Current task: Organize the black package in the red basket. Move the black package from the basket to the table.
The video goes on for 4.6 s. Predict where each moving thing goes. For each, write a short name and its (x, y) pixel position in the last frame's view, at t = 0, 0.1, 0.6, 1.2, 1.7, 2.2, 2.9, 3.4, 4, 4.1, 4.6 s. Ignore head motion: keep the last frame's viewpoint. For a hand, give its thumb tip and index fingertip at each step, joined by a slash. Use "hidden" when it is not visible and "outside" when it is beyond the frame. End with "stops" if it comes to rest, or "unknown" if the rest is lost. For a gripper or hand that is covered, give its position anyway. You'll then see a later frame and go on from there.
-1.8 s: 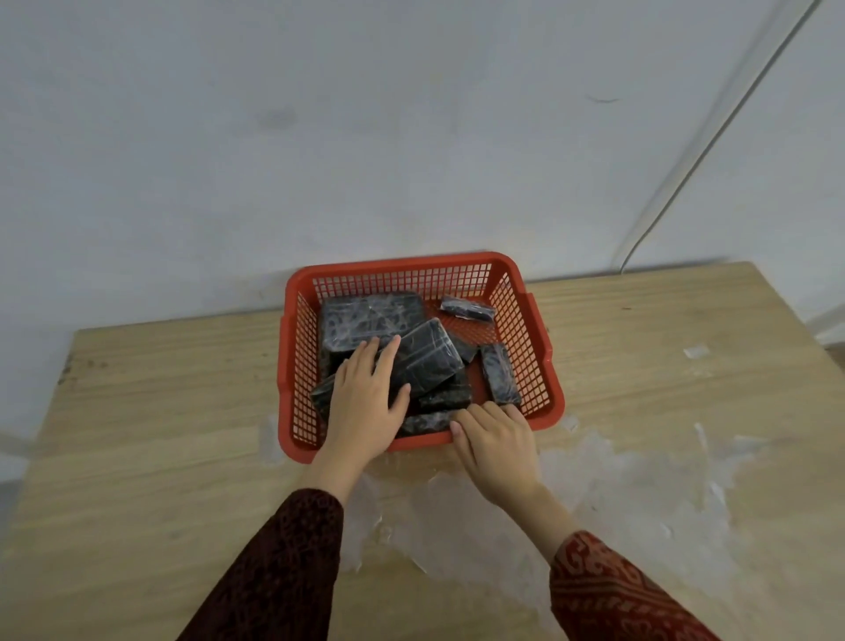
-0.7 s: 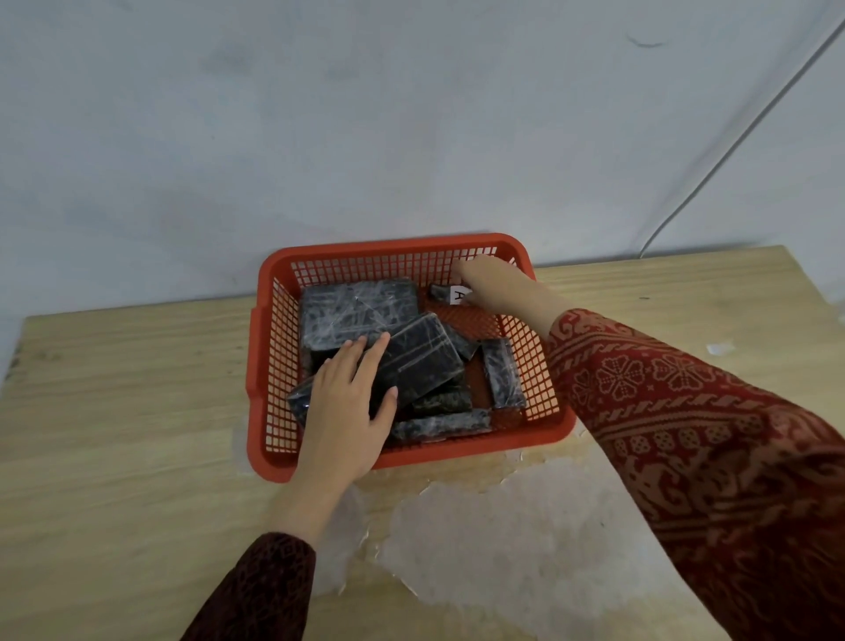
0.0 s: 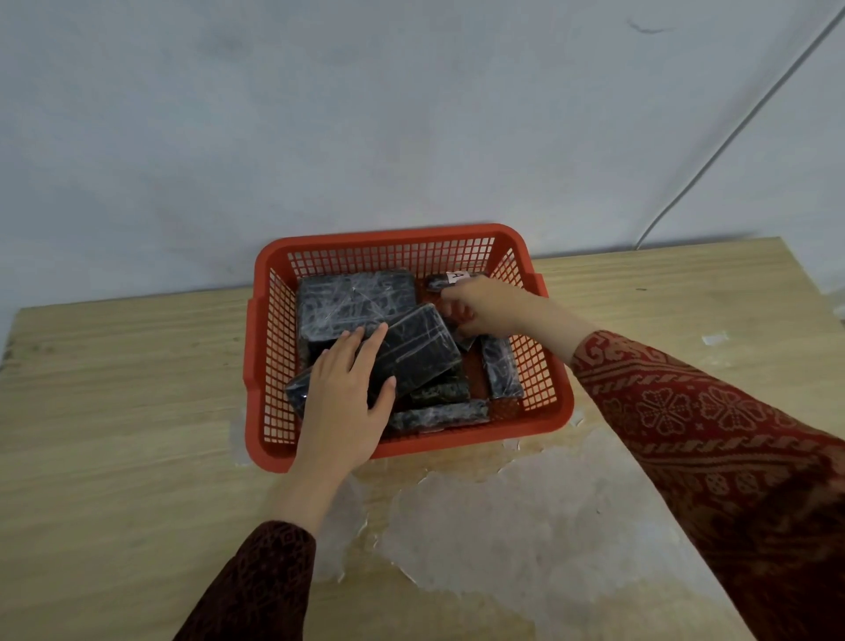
long flat black package labeled A: (378, 361) (378, 361) (378, 361) (378, 361) (378, 361) (378, 361) (381, 367) (311, 373) (230, 538) stops
small rectangular black package labeled C: (500, 366) (500, 366) (501, 371) (471, 281) (468, 311) (463, 301) stops
left hand: (389, 376)/(378, 321) (390, 376)/(379, 322) (389, 376)/(379, 323) (389, 376)/(379, 322) (388, 377)/(378, 323) (388, 375)/(378, 321) (387, 379)/(381, 334) (269, 400)/(261, 356) (195, 538)/(187, 515) (205, 534)/(196, 511) (394, 434)/(396, 418)
right hand: (460, 328)/(447, 309) (461, 340)/(444, 314) (499, 375)/(472, 317) (471, 292)/(459, 283) (480, 325)/(461, 296) (495, 308)/(462, 283) (461, 408)/(467, 398) (467, 416)/(477, 442) (467, 416)/(476, 437) stops

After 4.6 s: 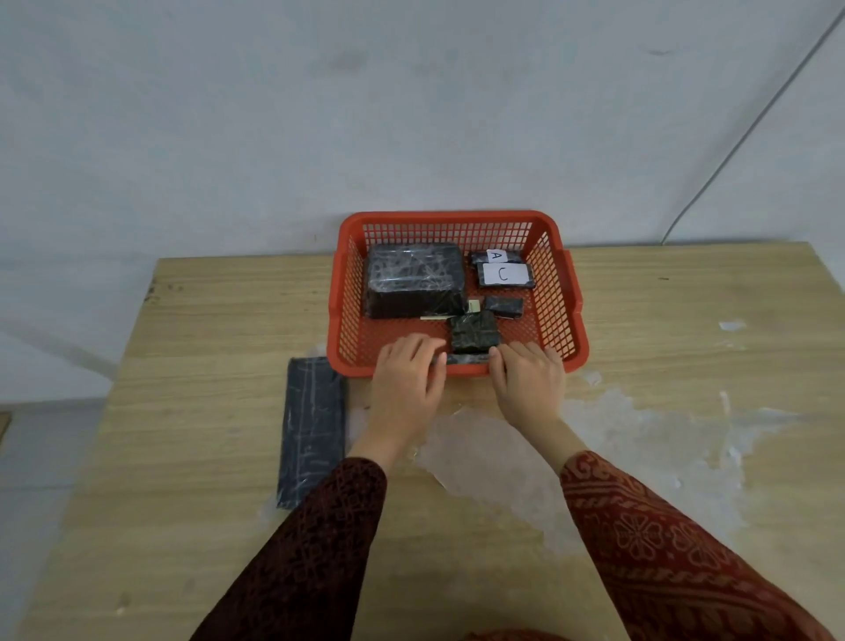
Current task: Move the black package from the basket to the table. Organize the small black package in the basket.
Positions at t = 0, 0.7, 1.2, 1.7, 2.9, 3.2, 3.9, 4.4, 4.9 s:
small short black package labeled A: (503, 305) (500, 303) (503, 295) (504, 294) hidden hidden (511, 288) stops
small square black package labeled C: (473, 332) (473, 332) (473, 332) (473, 332) (501, 299) (502, 298) (516, 313) (515, 323) (510, 319)
left hand: (440, 354)/(442, 346) (439, 353)/(434, 363) (437, 350)/(432, 363) (435, 352)/(431, 364) (440, 352)/(435, 363) (440, 353)/(435, 363) (440, 353)/(436, 362) (442, 354)/(437, 364) (405, 333)/(406, 322)
right hand: (499, 349)/(502, 371) (505, 320)/(506, 297) (510, 300)/(505, 281) (512, 292)/(506, 280) (513, 297)/(501, 290) (496, 305)/(504, 295) (517, 314)/(512, 292) (523, 339)/(523, 301) (508, 334)/(506, 301)

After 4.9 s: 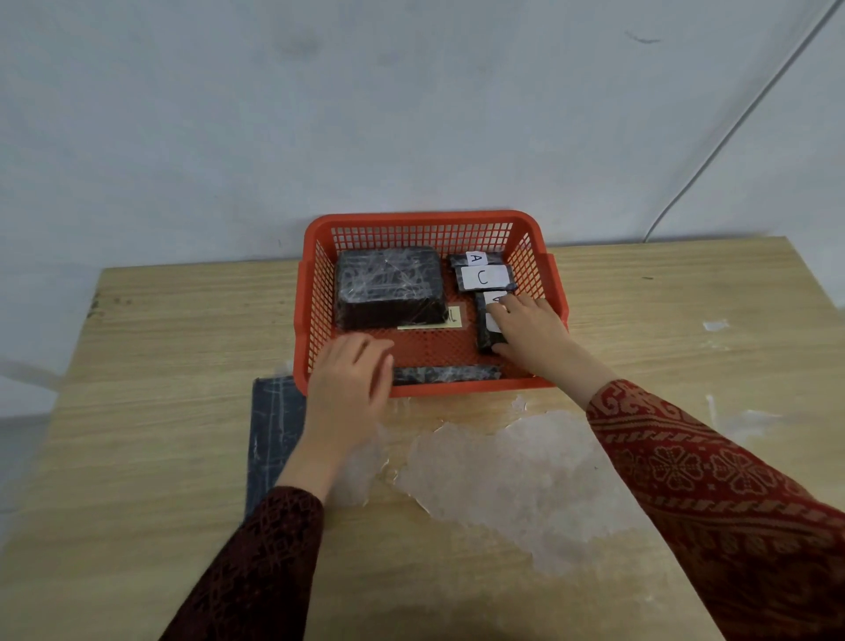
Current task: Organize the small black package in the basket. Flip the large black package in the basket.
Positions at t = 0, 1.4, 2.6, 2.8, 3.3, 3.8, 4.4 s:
large thick black package labeled A: (391, 286) (391, 286) (391, 286) (388, 284) (390, 276) (413, 355) (439, 367)
thin black package labeled B: (449, 374) (445, 378) (470, 374) stops
left hand: (378, 354)/(379, 340) (329, 322)/(320, 298) (363, 310)/(350, 275) (373, 300)/(332, 273) (361, 269)/(322, 256) (382, 370)/(336, 319) (429, 315)/(370, 232)
right hand: (490, 345)/(487, 310) (453, 380)/(453, 371) (420, 325)/(430, 274) (411, 329)/(430, 264) (432, 309)/(446, 236) (469, 276)/(468, 260) (439, 296)/(440, 253)

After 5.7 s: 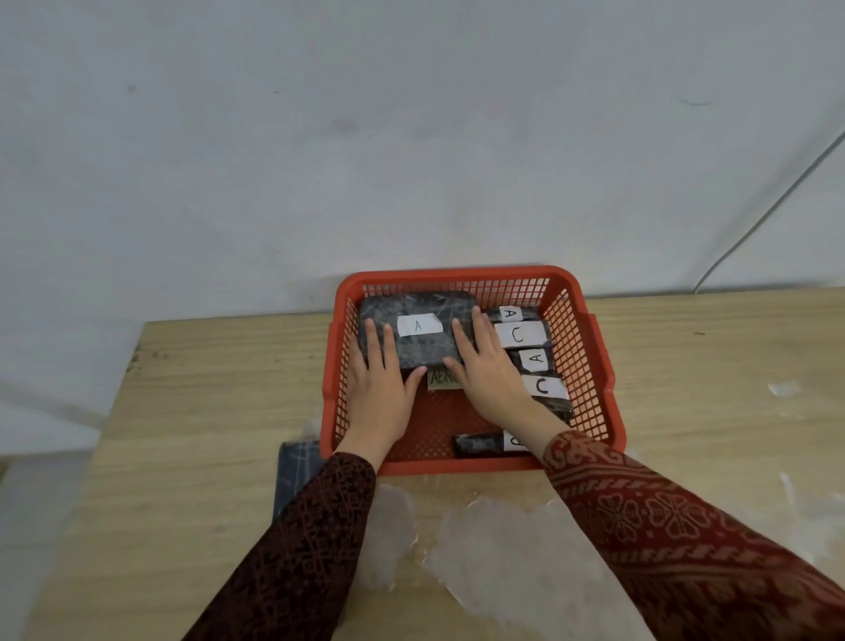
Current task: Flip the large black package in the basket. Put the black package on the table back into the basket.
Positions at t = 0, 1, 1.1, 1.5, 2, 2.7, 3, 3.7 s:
long flat black package labeled A: (297, 482) (325, 497) (328, 503) (289, 551) (420, 444) (433, 383) (438, 377) (429, 392)
left hand: (421, 364)/(380, 324) (348, 598)/(277, 532) (338, 618)/(277, 544) outside/(247, 627) (267, 507)/(343, 485) (365, 409)/(341, 391) (392, 405)/(354, 362) (418, 422)/(393, 397)
right hand: (446, 358)/(459, 316) (334, 537)/(344, 484) (327, 529)/(335, 483) (310, 573)/(319, 498) (463, 453)/(459, 398) (500, 419)/(518, 390) (497, 389)/(515, 372) (471, 413)/(482, 386)

